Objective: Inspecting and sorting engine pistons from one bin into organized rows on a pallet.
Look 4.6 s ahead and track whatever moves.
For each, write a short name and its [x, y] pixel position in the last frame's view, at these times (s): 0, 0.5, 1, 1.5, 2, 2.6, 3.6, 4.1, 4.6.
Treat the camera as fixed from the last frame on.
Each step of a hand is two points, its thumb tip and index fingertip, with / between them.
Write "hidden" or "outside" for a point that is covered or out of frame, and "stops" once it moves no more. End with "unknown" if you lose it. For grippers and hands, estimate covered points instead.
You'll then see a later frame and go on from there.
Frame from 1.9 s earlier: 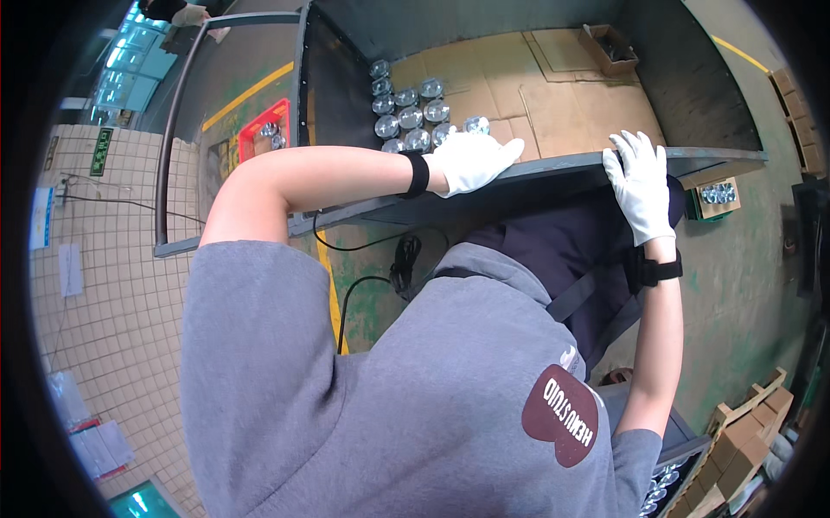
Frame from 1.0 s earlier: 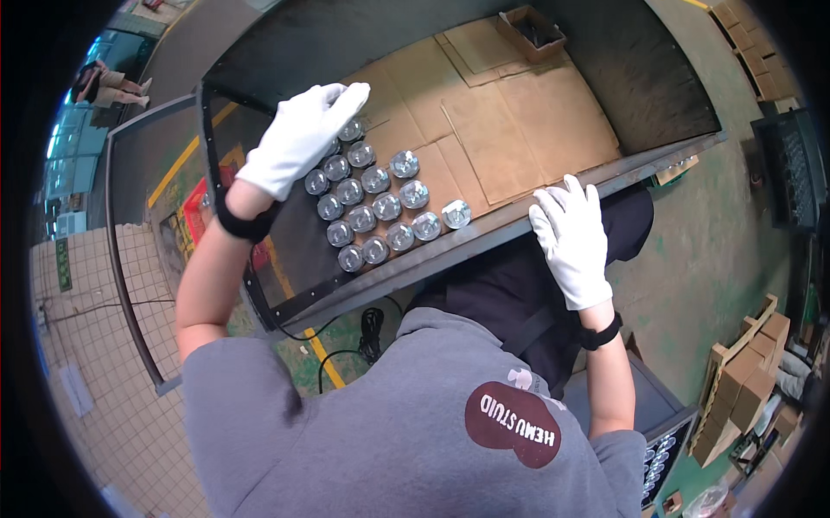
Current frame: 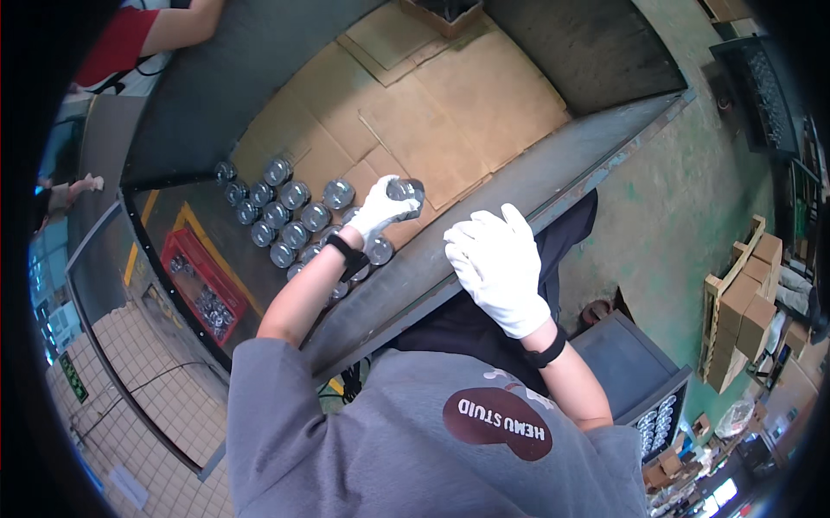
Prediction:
shiny metal engine piston: [406, 197] [553, 274] [617, 295] [623, 304] [620, 294] [620, 293] [629, 313] [620, 305] [613, 301]
left hand: [422, 209]/[407, 182] [519, 287]/[591, 271] [607, 338]/[584, 250] [616, 287]/[606, 283] [610, 311]/[611, 304] [607, 320]/[600, 304] [615, 337]/[637, 314] [624, 341]/[644, 302] [616, 335]/[634, 303]
right hand: [466, 255]/[463, 239] [541, 297]/[563, 219] [632, 327]/[633, 288] [635, 329]/[642, 304] [629, 321]/[636, 297] [636, 325]/[629, 313] [646, 332]/[633, 303] [639, 343]/[651, 304] [650, 320]/[616, 287]

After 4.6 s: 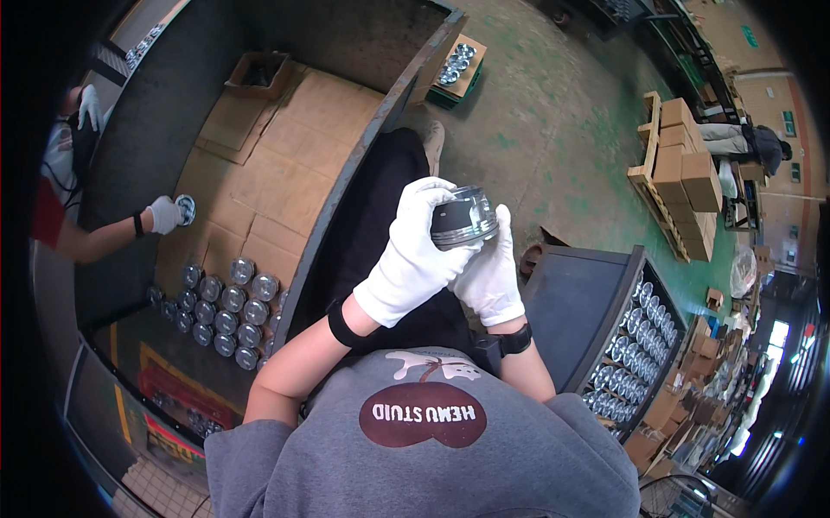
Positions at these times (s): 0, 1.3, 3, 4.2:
shiny metal engine piston: [463, 218] [465, 214] [384, 139] [335, 117]
small open cardboard box of tools: [258, 74] [258, 74] [258, 74] [277, 81]
left hand: [473, 242]/[451, 198] [446, 222]/[424, 186] [115, 152]/[113, 153] [290, 114]/[290, 111]
right hand: [511, 210]/[454, 203] [438, 234]/[488, 199] [375, 159]/[413, 110] [322, 158]/[348, 87]

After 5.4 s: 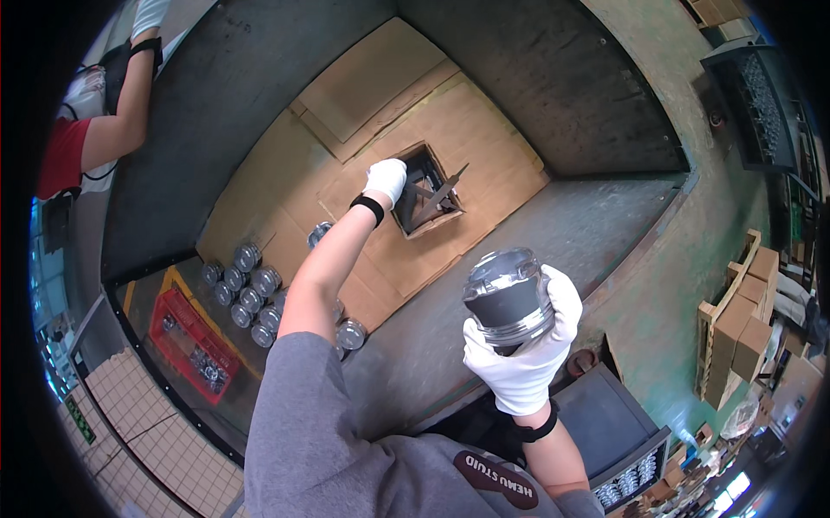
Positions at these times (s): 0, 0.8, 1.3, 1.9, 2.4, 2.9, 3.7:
shiny metal engine piston: [510, 299] [510, 294] [523, 281] [549, 440] [547, 480] [551, 463] [518, 470]
small open cardboard box of tools: [421, 190] [510, 167] stops
flat metal scraper blade: hidden [398, 205] [475, 173] [499, 467] [539, 457] [540, 462] [560, 478]
left hand: [399, 178]/[402, 174] [392, 179]/[391, 189] [443, 150]/[456, 154] [499, 470]/[525, 445] [529, 465]/[543, 446] [520, 471]/[534, 448] [521, 430]/[497, 450]
right hand: [473, 321]/[556, 281] [477, 317]/[551, 276] [477, 296]/[558, 263] [506, 455]/[575, 424] [519, 499]/[556, 489] [536, 472]/[550, 466] [548, 493]/[546, 471]

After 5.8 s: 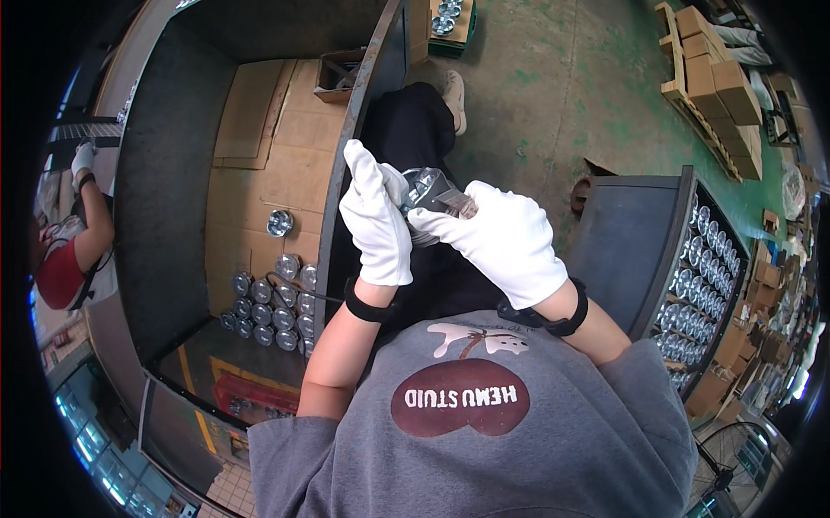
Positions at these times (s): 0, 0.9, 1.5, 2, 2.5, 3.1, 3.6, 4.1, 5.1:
shiny metal engine piston: [424, 202] [426, 202] [423, 202] [421, 201] [421, 201] [421, 202] [421, 203] [414, 200] [297, 252]
flat metal scraper blade: [455, 203] [457, 203] [455, 203] [455, 203] [454, 204] [455, 202] [454, 204] [463, 199] [299, 207]
right hand: [425, 222]/[473, 218] [423, 221]/[475, 218] [419, 222]/[470, 216] [422, 221]/[472, 218] [419, 222]/[469, 218] [418, 221]/[473, 216] [418, 222]/[472, 217] [424, 214]/[471, 211] [312, 222]/[328, 202]

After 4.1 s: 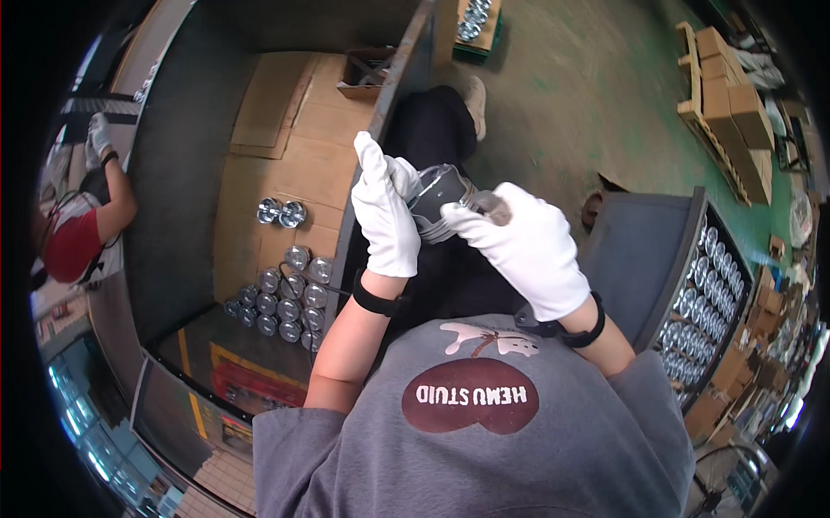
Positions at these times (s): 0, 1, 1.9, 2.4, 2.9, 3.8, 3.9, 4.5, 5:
shiny metal engine piston: [438, 202] [317, 244] [336, 247] [339, 244] [342, 243] [318, 217] [327, 199] [417, 175] [421, 177]
flat metal scraper blade: [488, 205] [384, 167] [393, 195] [395, 193] [398, 193] [366, 70] stops
left hand: [360, 144]/[394, 192] [279, 158]/[281, 213] [315, 157]/[310, 212] [317, 155]/[312, 208] [320, 158]/[315, 212] [248, 162]/[274, 211] [255, 150]/[282, 197] [345, 132]/[382, 128] [394, 130]/[408, 141]
right hand: [448, 216]/[492, 217] [338, 215]/[355, 197] [346, 265]/[388, 207] [351, 262]/[394, 205] [355, 259]/[399, 207] [384, 87]/[375, 91] [393, 112]/[379, 124] [504, 149]/[470, 139] [491, 190]/[476, 170]

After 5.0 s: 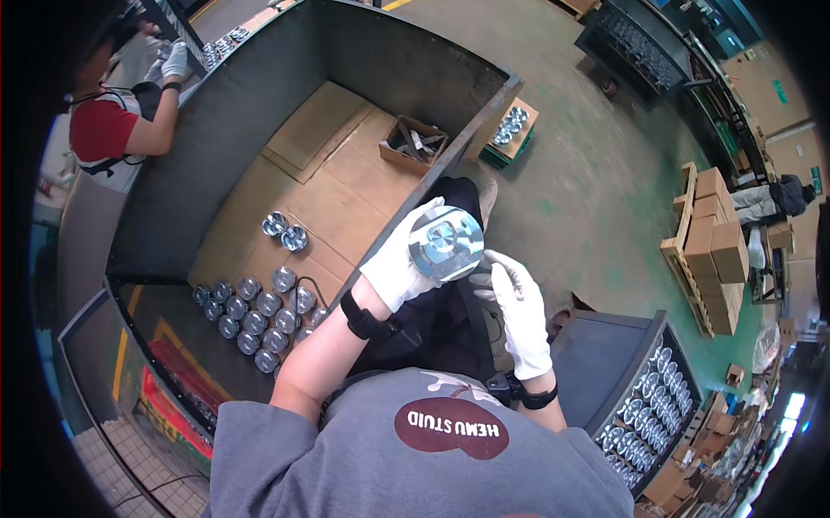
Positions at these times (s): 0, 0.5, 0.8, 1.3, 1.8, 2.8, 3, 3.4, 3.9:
shiny metal engine piston: [446, 243] [455, 253] [459, 257] [460, 258] [459, 258] [498, 227] [490, 221] [505, 242] [510, 241]
left hand: [438, 200]/[448, 212] [457, 214]/[466, 226] [457, 222]/[473, 234] [459, 223]/[472, 233] [458, 217]/[472, 232] [479, 234]/[485, 226] [475, 232]/[477, 220] [497, 270]/[499, 227] [488, 261]/[485, 215]
right hand: [494, 271]/[485, 253] [507, 267]/[504, 244] [504, 266]/[502, 245] [501, 265]/[494, 248] [501, 262]/[490, 247] [465, 251]/[560, 198] [503, 247]/[530, 219] [527, 249]/[490, 228] [554, 244]/[519, 221]

